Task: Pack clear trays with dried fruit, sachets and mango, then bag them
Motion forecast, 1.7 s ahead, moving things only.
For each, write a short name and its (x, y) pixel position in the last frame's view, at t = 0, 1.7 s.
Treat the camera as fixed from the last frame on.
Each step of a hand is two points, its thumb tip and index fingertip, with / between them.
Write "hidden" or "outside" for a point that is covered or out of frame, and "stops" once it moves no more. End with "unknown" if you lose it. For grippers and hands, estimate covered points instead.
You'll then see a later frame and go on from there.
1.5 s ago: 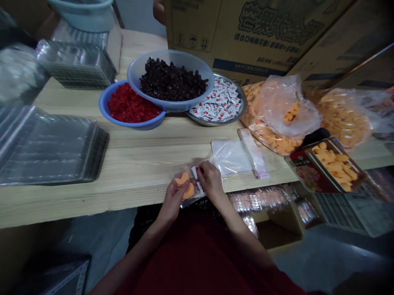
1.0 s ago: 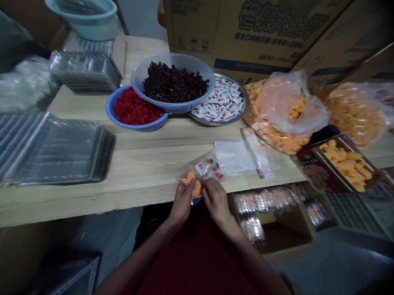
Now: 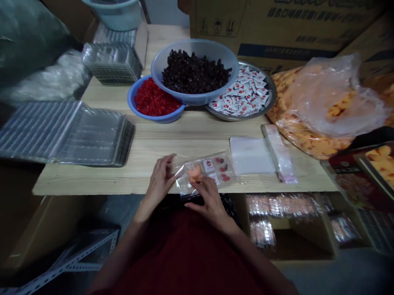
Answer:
clear compartment tray: (208, 171) (332, 243)
small clear plastic bag: (204, 171) (332, 243)
left hand: (180, 172)/(176, 164) (237, 197)/(234, 188)
right hand: (187, 203)/(189, 182) (355, 256)/(351, 252)

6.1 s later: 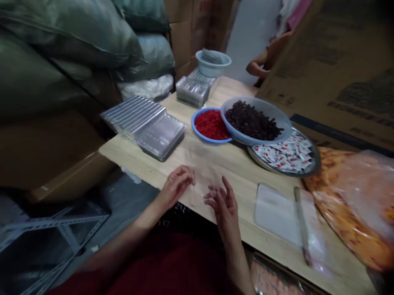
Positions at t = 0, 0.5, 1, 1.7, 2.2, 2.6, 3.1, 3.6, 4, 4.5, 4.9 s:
clear compartment tray: (202, 179) (214, 191) (220, 192) (229, 193) (230, 190) (232, 187) stops
red and dark dried fruit pieces: hidden hidden hidden hidden (247, 109) (235, 180) (237, 188) (249, 186) stops
left hand: (188, 174)/(188, 179) (206, 130)/(207, 128) (208, 125)/(209, 123) (239, 119)/(239, 120) (244, 114)/(243, 110) (233, 185)/(232, 185) (233, 187)/(231, 190) (217, 147)/(220, 146) (216, 133)/(214, 132) (243, 128)/(243, 127) (252, 131)/(252, 128)
right hand: (223, 192)/(224, 179) (227, 184)/(225, 179) (236, 204)/(234, 196) (241, 211)/(238, 204) (238, 212)/(235, 204) (227, 219)/(226, 206) (242, 207)/(243, 197) (285, 154)/(280, 151) (215, 217)/(219, 199) (223, 208)/(228, 196) (237, 214)/(242, 204)

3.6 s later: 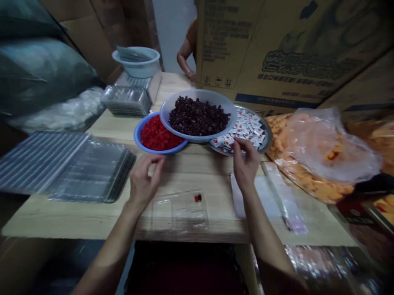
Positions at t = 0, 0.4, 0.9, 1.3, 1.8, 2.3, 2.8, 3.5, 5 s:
red and dark dried fruit pieces: hidden hidden hidden (188, 126) (212, 209) (205, 205) stops
red dried fruit pieces: hidden hidden hidden hidden hidden hidden hidden (209, 217) (200, 210)
left hand: (165, 165)/(168, 162) (168, 142)/(165, 142) (191, 128)/(190, 127) (194, 133)/(193, 130) (213, 209)/(215, 207) (171, 143)/(169, 138) (172, 147)/(173, 146) (212, 219)/(214, 223) (198, 201)/(199, 200)
right hand: (234, 145)/(229, 142) (195, 239)/(192, 218) (201, 223)/(200, 210) (214, 225)/(214, 214) (228, 218)/(224, 210) (211, 217)/(208, 205) (213, 217)/(211, 208) (222, 214)/(218, 208) (250, 140)/(248, 132)

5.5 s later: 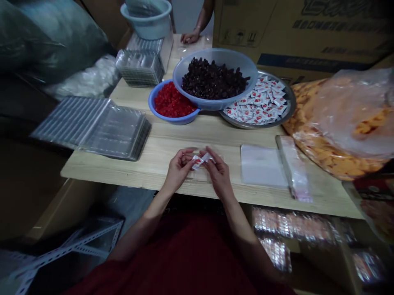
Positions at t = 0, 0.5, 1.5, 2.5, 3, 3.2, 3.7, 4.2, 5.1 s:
white and red sachet: (197, 161) (201, 158) (197, 153) stops
white and red sachet: (207, 157) (212, 172) (195, 168) stops
left hand: (198, 159)/(194, 153) (199, 158)/(199, 155) (196, 171)/(199, 165) (186, 163)/(190, 160) (185, 161)/(189, 157) (185, 163)/(189, 160) (181, 162)/(183, 158) (186, 160)/(189, 157) (189, 168)/(193, 165)
right hand: (209, 159)/(209, 148) (210, 174)/(207, 170) (201, 175)/(194, 172) (262, 117)/(258, 114) (256, 111)/(252, 108) unknown

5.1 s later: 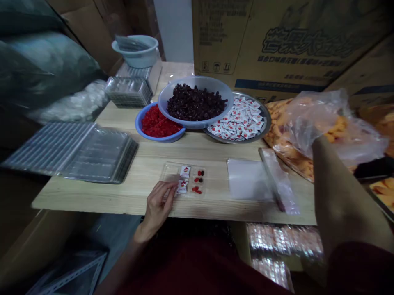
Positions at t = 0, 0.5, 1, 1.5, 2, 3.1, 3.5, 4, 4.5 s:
orange mango piece: hidden hidden (340, 131) (314, 137) (175, 176) (178, 164) (173, 172) stops
orange mango piece: hidden hidden (343, 131) (321, 140) (161, 173) (170, 170) (152, 166) (169, 178) (170, 182)
left hand: (175, 189)/(179, 185) (176, 190)/(179, 185) (172, 188)/(174, 183) (185, 182)/(187, 177) (159, 175)/(158, 169) (169, 179)/(166, 172) (152, 174)/(148, 172) (163, 178)/(167, 173) (167, 179)/(170, 175)

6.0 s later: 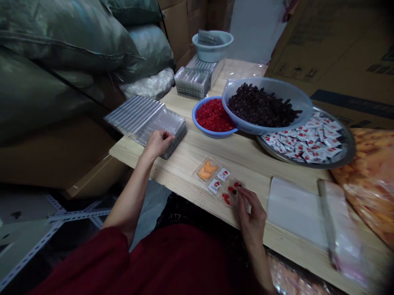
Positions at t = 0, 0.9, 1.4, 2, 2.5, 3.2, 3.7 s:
stack of clear plastic lids: (164, 129) (164, 129) (164, 129) (164, 129) (164, 133) (169, 131) (173, 129)
left hand: (173, 137)/(170, 141) (173, 135)/(171, 140) (172, 135)/(172, 138) (144, 138)/(141, 134) (143, 146)/(146, 149) (154, 136)/(154, 133) (183, 132)/(183, 135)
right hand: (240, 197)/(237, 189) (238, 198)/(235, 190) (238, 199)/(235, 190) (235, 194)/(232, 187) (224, 193)/(223, 187) (226, 193)/(223, 187) (228, 195)/(226, 189)

